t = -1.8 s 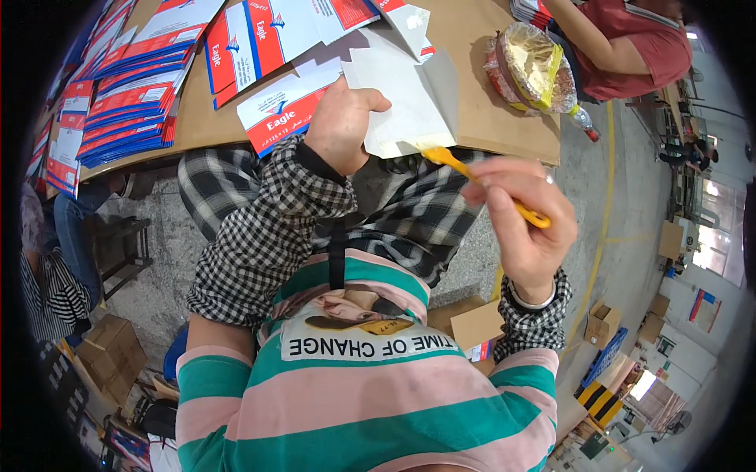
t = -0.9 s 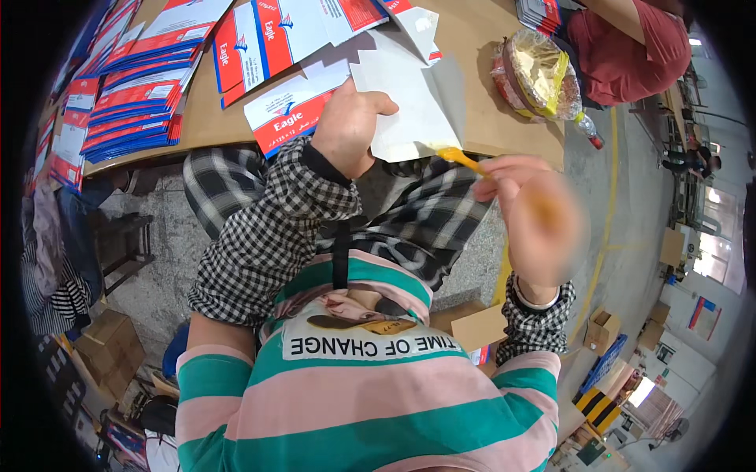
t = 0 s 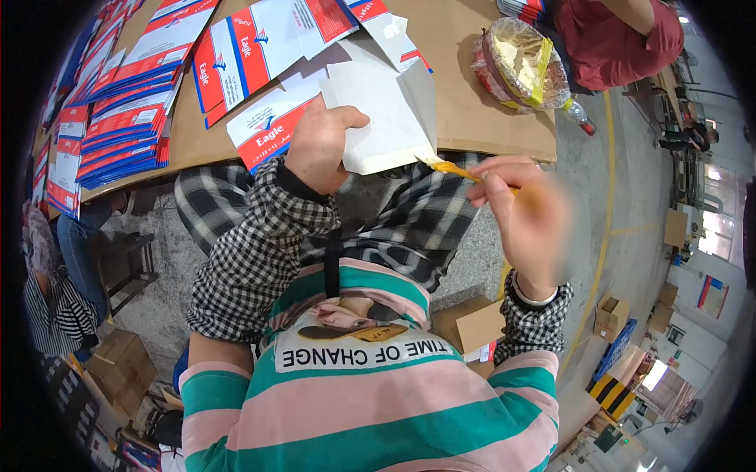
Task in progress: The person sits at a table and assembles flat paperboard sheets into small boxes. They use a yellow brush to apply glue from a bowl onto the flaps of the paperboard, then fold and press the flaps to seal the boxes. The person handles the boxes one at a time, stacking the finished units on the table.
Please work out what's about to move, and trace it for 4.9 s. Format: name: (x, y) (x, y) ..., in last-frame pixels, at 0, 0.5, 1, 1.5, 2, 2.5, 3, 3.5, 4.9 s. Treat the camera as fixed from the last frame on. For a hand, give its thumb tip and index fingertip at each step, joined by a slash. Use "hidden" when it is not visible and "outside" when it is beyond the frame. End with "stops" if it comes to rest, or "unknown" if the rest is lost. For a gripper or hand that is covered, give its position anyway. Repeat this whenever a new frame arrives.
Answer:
yellow glue brush: (477, 178) (469, 182) (477, 188) (494, 43) (291, 49) outside (371, 59) (355, 66) (366, 76)
red, white and blue Eagle paperboard box: (293, 41) (294, 43) (285, 51) (268, 69) (263, 72) (331, 21) (301, 84) (300, 91) (312, 85)
left hand: (363, 111)/(368, 88) (362, 120)/(367, 95) (356, 130)/(361, 98) (304, 210)/(315, 170) (321, 196)/(333, 153) (250, 198)/(268, 174) (187, 157)/(205, 154) (254, 270)/(245, 236) (290, 156)/(269, 136)
right hand: (493, 179)/(489, 178) (478, 184)/(477, 182) (508, 190)/(500, 189) (482, 38)/(470, 17) (304, 96)/(297, 86) outside (365, 107)/(350, 78) (346, 113)/(339, 94) (345, 131)/(346, 108)

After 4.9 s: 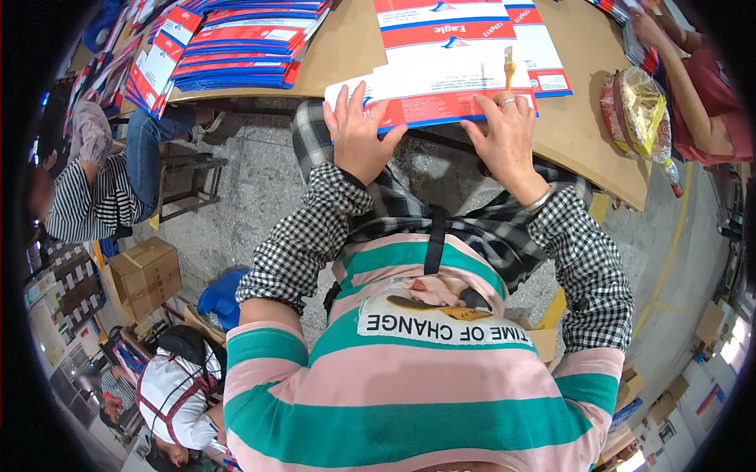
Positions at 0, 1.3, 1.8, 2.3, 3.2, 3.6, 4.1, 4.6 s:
yellow glue brush: (509, 73) (633, 149) (622, 109) (622, 105) (525, 100) (518, 104) (529, 108) (654, 171)
red, white and blue Eagle paperboard box: (446, 61) outside outside outside stops
red, white and blue Eagle paperboard box: (537, 53) (537, 53) (537, 53) (537, 53) (529, 95) (500, 94) (511, 96) (524, 95)
left hand: (404, 130)/(384, 101) outside (259, 7)/(267, 2) (348, 28)/(350, 16) (451, 141)/(462, 83) (437, 135)/(434, 104) (435, 106)/(432, 105) (433, 109)/(440, 103)
right hand: (471, 124)/(480, 100) (639, 152)/(635, 147) (605, 102)/(598, 103) (606, 110)/(603, 103) (490, 139)/(500, 115) (480, 138)/(495, 110) (483, 131)/(506, 106) (657, 159)/(657, 151)

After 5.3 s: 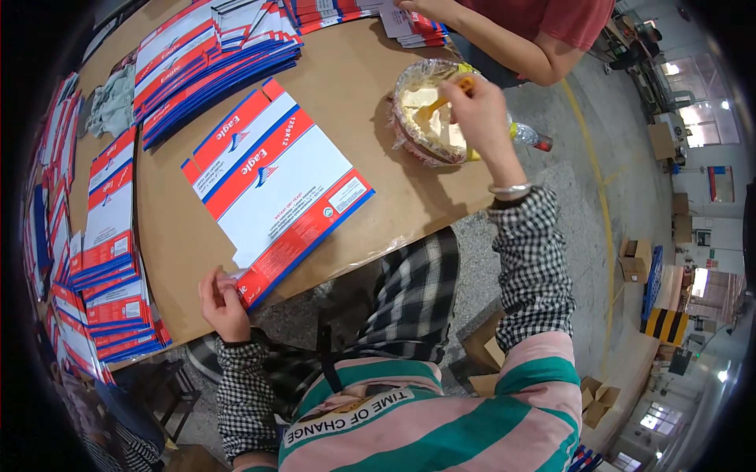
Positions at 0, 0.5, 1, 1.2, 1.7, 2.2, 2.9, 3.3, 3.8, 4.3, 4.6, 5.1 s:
yellow glue brush: (443, 100) (479, 97) (337, 192) (280, 228) (270, 234) (269, 233) (264, 236) (261, 249) (260, 252) (249, 261) (248, 267) (242, 266)
red, white and blue Eagle paperboard box: (278, 189) (280, 190) (288, 182) stops
right hand: (444, 85)/(446, 91) (482, 79)/(480, 88) (364, 155)/(353, 161) (294, 197)/(289, 205) (276, 204)/(274, 214) (275, 200)/(273, 209) (269, 206)/(266, 215) (267, 223)/(264, 233) (267, 227)/(264, 235) (256, 245)/(255, 249) (253, 249)/(251, 254) (248, 253)/(247, 256)

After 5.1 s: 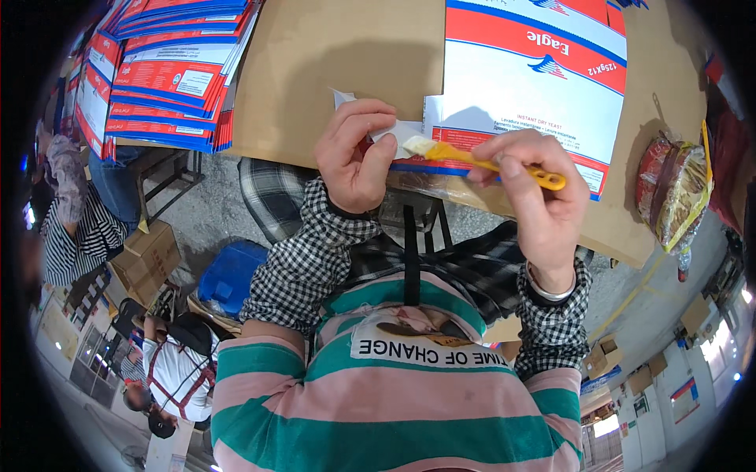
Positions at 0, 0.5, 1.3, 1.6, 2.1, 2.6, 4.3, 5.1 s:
yellow glue brush: (484, 163) (492, 164) (506, 153) (512, 147) (512, 137) (505, 131) (503, 138) (509, 134)
left hand: (386, 136)/(388, 119) (384, 136)/(387, 121) (379, 140)/(386, 121) (379, 140)/(385, 120) (373, 145)/(380, 122) (371, 146)/(378, 124) (361, 140)/(366, 126) (357, 142)/(364, 128)
right hand: (510, 160)/(503, 160) (514, 166)/(509, 166) (532, 139)/(519, 139) (538, 137)/(523, 138) (548, 118)/(528, 123) (536, 113)/(520, 120) (543, 114)/(527, 118) (542, 111)/(526, 117)

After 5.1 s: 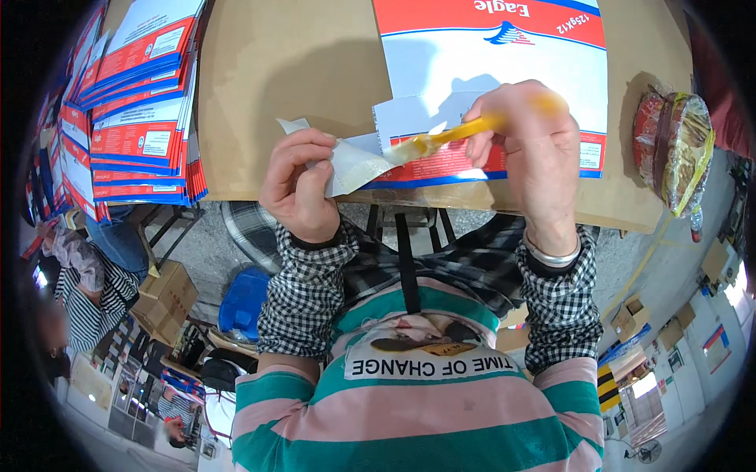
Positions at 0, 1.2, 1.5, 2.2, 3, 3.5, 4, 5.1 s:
yellow glue brush: (472, 127) (472, 104) (467, 105) (450, 89) (633, 293) (644, 319) (604, 154) (692, 211)
red, white and blue Eagle paperboard box: (496, 61) (493, 62) (493, 60) (493, 60) (502, 66) (488, 61) (450, 98) (466, 177)
left hand: (320, 168)/(325, 152) (323, 165)/(325, 149) (325, 166)/(326, 150) (329, 164)/(331, 146) (368, 113)/(334, 88) (351, 173)/(321, 129) (326, 196)/(300, 157) (269, 241)/(244, 213)
right hand: (505, 94)/(489, 105) (487, 83)/(475, 89) (467, 89)/(459, 93) (478, 66)/(458, 73) (665, 316)/(657, 304) (659, 331)/(655, 303) (513, 202)/(545, 172) (597, 197)/(642, 183)

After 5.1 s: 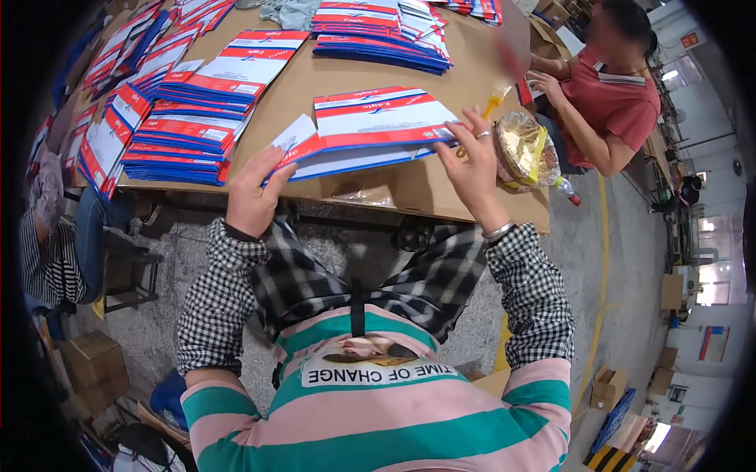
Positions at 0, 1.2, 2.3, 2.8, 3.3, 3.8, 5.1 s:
yellow glue brush: (482, 122) (516, 111) (515, 147) (538, 153) (524, 122) (515, 122) (458, 125)
red, white and blue Eagle paperboard box: (378, 127) (285, 63) (374, 155) (325, 113) (225, 80) (245, 72) (252, 60)
left hand: (287, 169)/(280, 154) (441, 136)/(446, 137) (366, 207)/(377, 203) (312, 166)/(320, 160) (216, 93)/(220, 98) (220, 90)/(220, 102) (363, 27)/(355, 38)
right hand: (439, 144)/(451, 125) (468, 119)/(469, 113) (479, 166)/(484, 148) (532, 174)/(522, 158) (516, 144)/(503, 137) (501, 140)/(490, 132) (490, 130)/(468, 124)

